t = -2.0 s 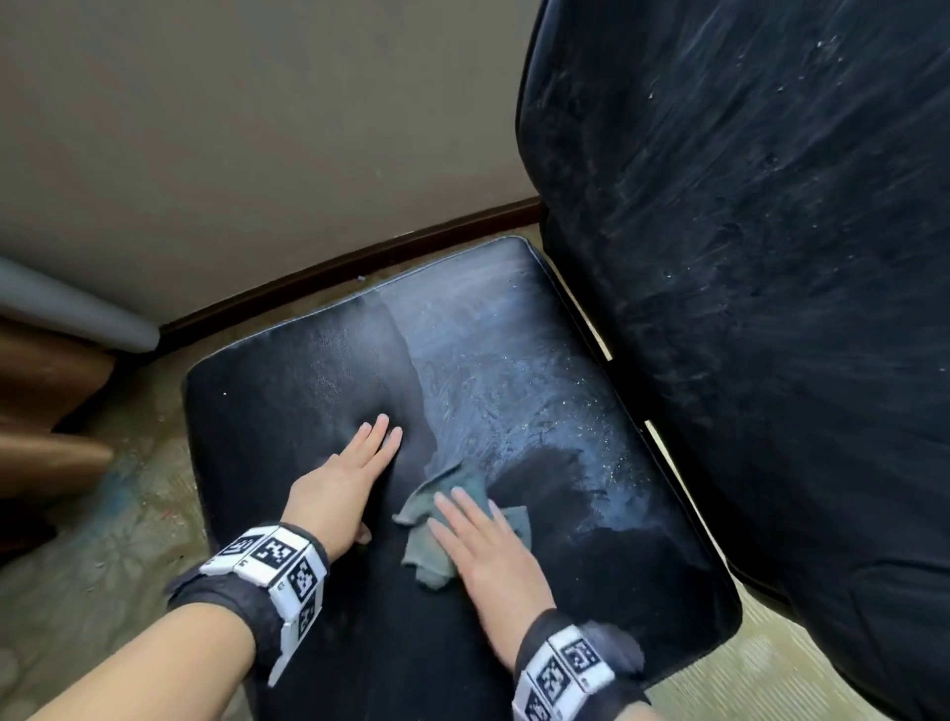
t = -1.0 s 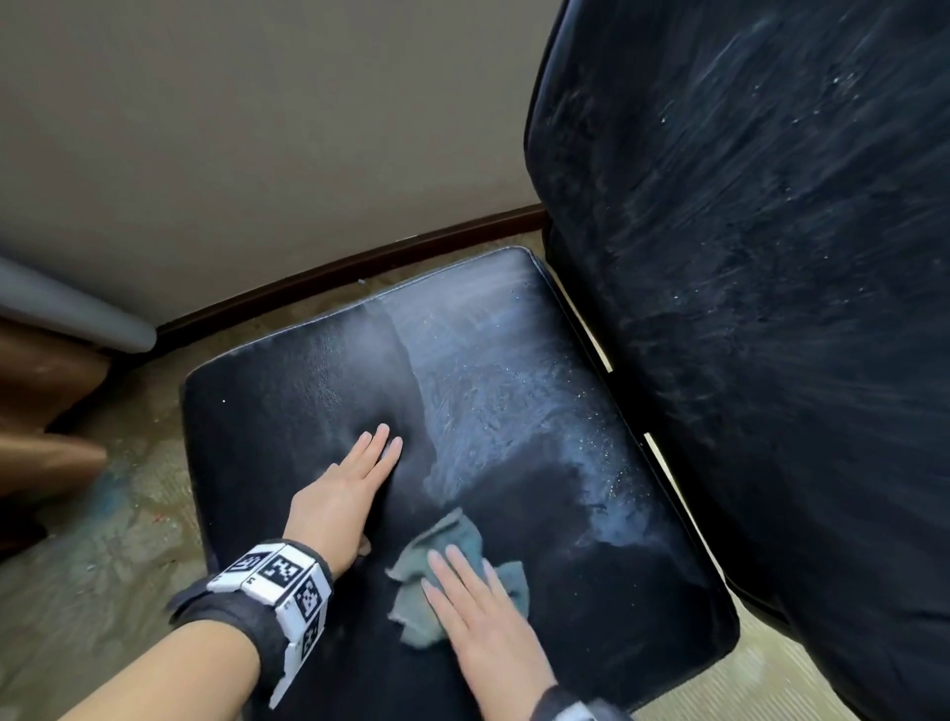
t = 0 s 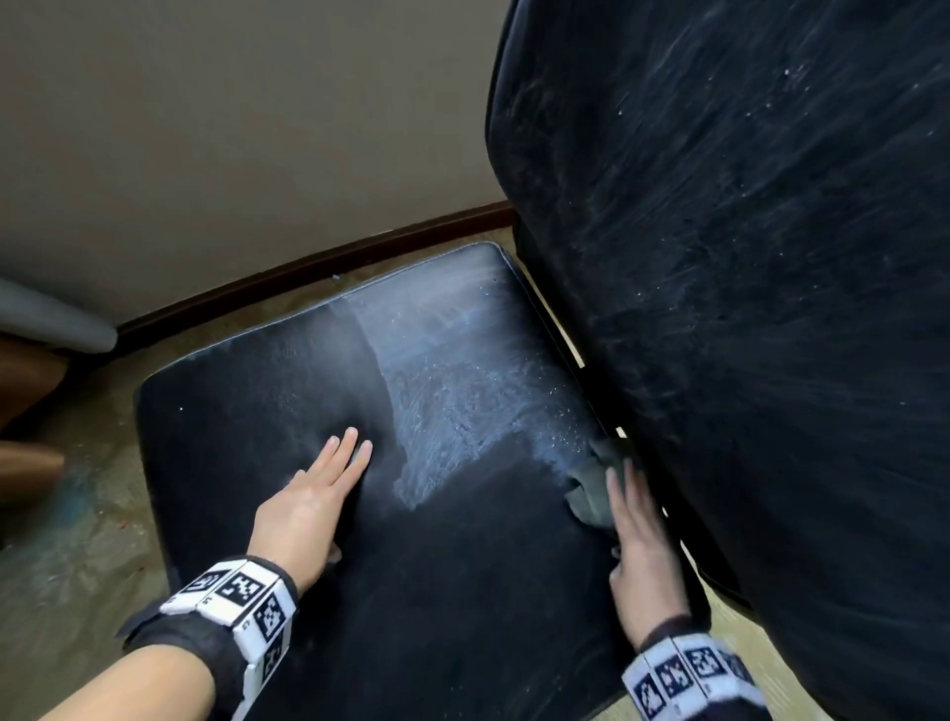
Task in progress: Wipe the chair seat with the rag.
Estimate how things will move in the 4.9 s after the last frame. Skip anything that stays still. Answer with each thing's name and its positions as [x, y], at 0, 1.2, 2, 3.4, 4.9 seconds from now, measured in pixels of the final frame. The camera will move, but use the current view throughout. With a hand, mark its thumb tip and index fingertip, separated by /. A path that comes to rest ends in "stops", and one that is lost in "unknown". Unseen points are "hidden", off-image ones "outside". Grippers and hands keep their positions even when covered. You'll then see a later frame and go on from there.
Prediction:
grey-green rag: [601, 488] [530, 434] [421, 510] [405, 399] [350, 362]
left hand: [320, 528]/[369, 425] [335, 535]/[366, 425] [326, 523]/[361, 422] [325, 457]/[286, 352] [327, 456]/[284, 352]
right hand: [627, 593]/[607, 476] [519, 536]/[519, 431] [442, 544]/[411, 496] [436, 427]/[401, 399] [370, 378]/[338, 358]

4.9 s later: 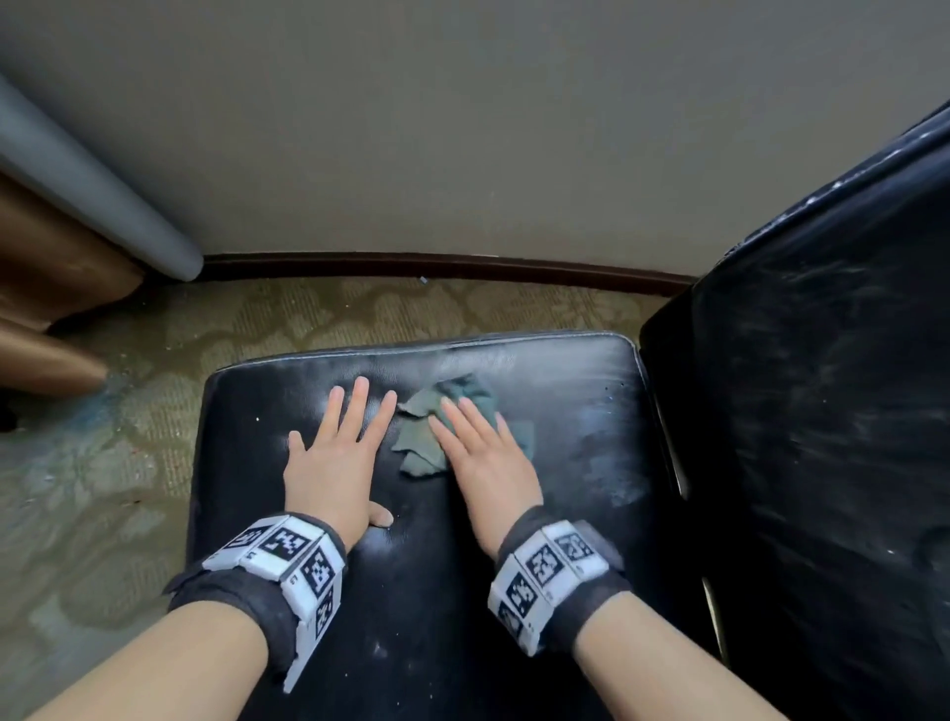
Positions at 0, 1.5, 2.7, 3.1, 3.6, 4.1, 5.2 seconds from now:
grey-green rag: [453, 424] [604, 352] outside outside [657, 520] [646, 520] [588, 703]
left hand: [392, 514]/[389, 387] [392, 522]/[386, 390] [295, 572]/[310, 466] [299, 566]/[312, 462] [339, 667]/[325, 521] [334, 655]/[327, 520] [328, 663]/[332, 551]
right hand: [470, 452]/[439, 411] [621, 396]/[599, 338] outside outside [647, 597]/[670, 507] [648, 593]/[663, 501] outside/[578, 680]

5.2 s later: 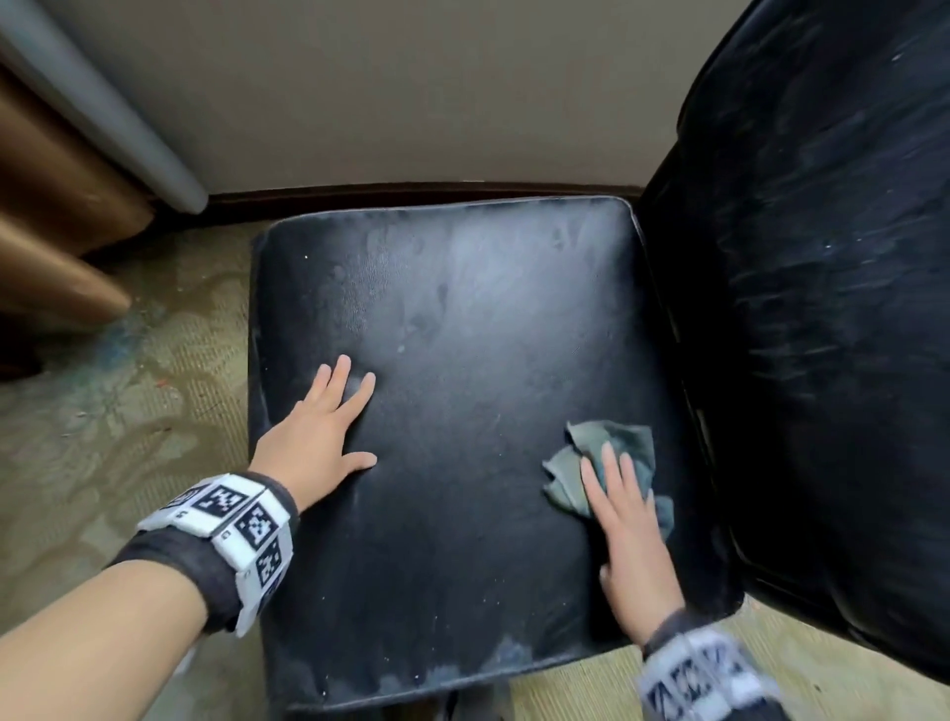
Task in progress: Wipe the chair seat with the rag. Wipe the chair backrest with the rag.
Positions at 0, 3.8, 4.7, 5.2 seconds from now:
black leather swivel chair: [646, 394] hidden outside outside

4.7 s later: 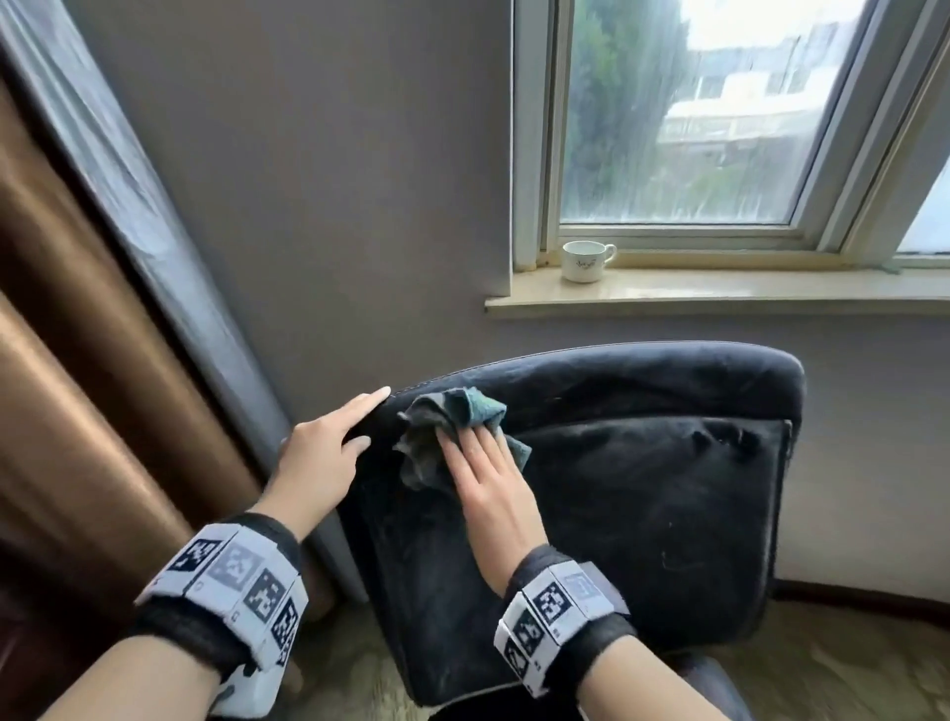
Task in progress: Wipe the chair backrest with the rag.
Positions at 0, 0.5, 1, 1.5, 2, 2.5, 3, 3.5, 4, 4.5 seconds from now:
grey-green rag: [453, 436] [419, 441] [535, 382] [623, 367] [735, 357] [680, 353] [656, 358] [548, 377] [533, 387] [403, 498]
black leather swivel chair: [594, 535] [524, 545] [537, 534] [543, 544] [533, 530] [547, 533] [542, 533] [552, 533] [576, 528] [582, 533]
left hand: [364, 435]/[384, 378] [314, 479]/[329, 420] [332, 460]/[347, 409] [379, 511]/[356, 421] [453, 481]/[444, 376] [461, 459]/[446, 365] [449, 478]/[440, 374] [455, 447]/[428, 379] [381, 501]/[371, 402] [343, 511]/[347, 400]
right hand: [482, 467]/[456, 426] [454, 458]/[419, 428] [537, 461]/[527, 371] [631, 454]/[608, 354] [707, 434]/[722, 345] [654, 421]/[665, 341] [632, 427]/[631, 342] [541, 444]/[534, 369] [533, 462]/[523, 382] [419, 523]/[395, 510]

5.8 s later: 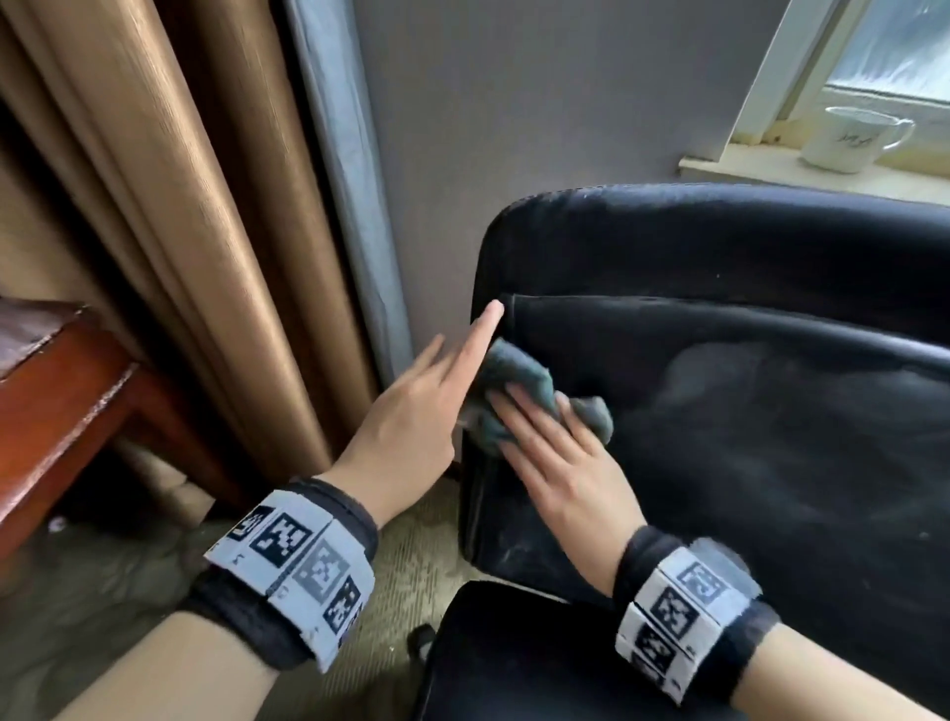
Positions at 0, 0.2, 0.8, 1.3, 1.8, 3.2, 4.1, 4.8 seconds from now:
grey-green rag: [522, 398] [536, 533] [623, 405] [707, 398] [782, 391] outside outside hidden
black leather swivel chair: [698, 498] [700, 483] [774, 493] [794, 512] [799, 514] outside outside outside
left hand: [425, 402]/[492, 300] [458, 408]/[532, 319] [561, 367]/[643, 189] [554, 367]/[641, 187] [540, 371]/[625, 195] outside unknown
right hand: [523, 449]/[512, 427] [534, 548]/[538, 558] [656, 442]/[623, 424] [737, 457]/[701, 417] [811, 452]/[771, 403] outside unknown

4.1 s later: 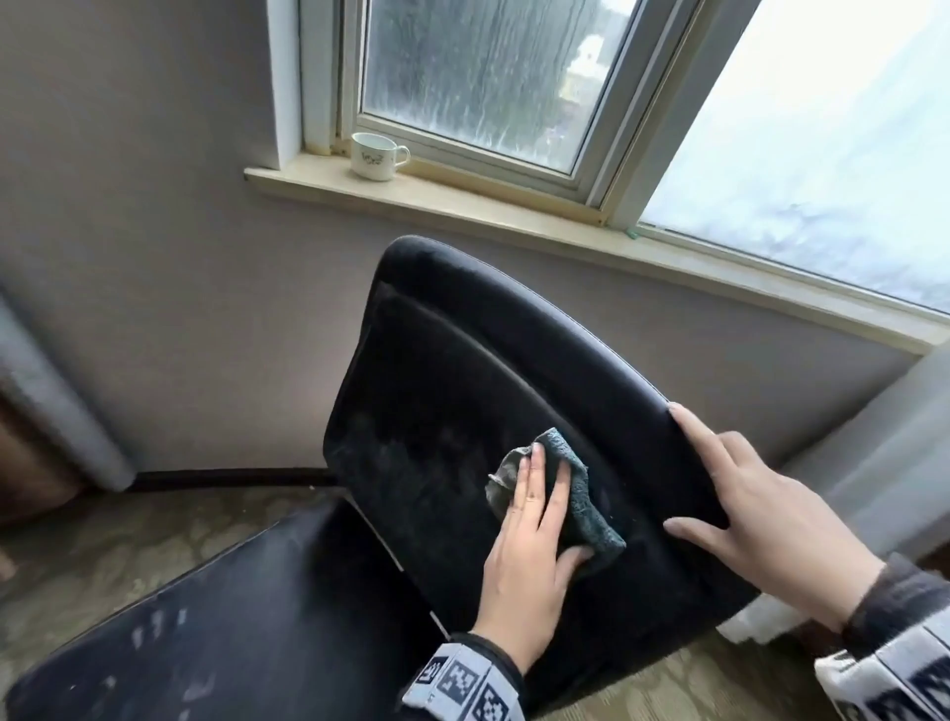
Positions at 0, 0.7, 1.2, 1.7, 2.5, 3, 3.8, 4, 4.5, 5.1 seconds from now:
grey-green rag: [552, 494] [561, 531] [581, 557] [585, 560] [514, 522] [497, 521] [487, 528] [463, 508] [471, 518] [488, 579]
black leather swivel chair: [445, 543] [456, 597] [455, 617] [446, 628] [429, 606] [406, 575] [399, 566] [396, 556] [411, 556] [434, 569]
left hand: [591, 540]/[567, 456] [631, 595]/[563, 484] [629, 582]/[580, 508] [594, 515]/[555, 487] [557, 541]/[518, 479] [538, 544]/[509, 482] [517, 549]/[491, 491] [489, 519]/[460, 469] [503, 539]/[471, 481] [516, 623]/[493, 549]
right hand: [650, 519]/[664, 397] [660, 559]/[616, 472] [674, 596]/[629, 503] [681, 653]/[632, 535] [604, 542]/[578, 422] [610, 528]/[556, 389] [625, 536]/[541, 380] [571, 542]/[489, 429] [507, 484]/[492, 408] [556, 666]/[535, 533]

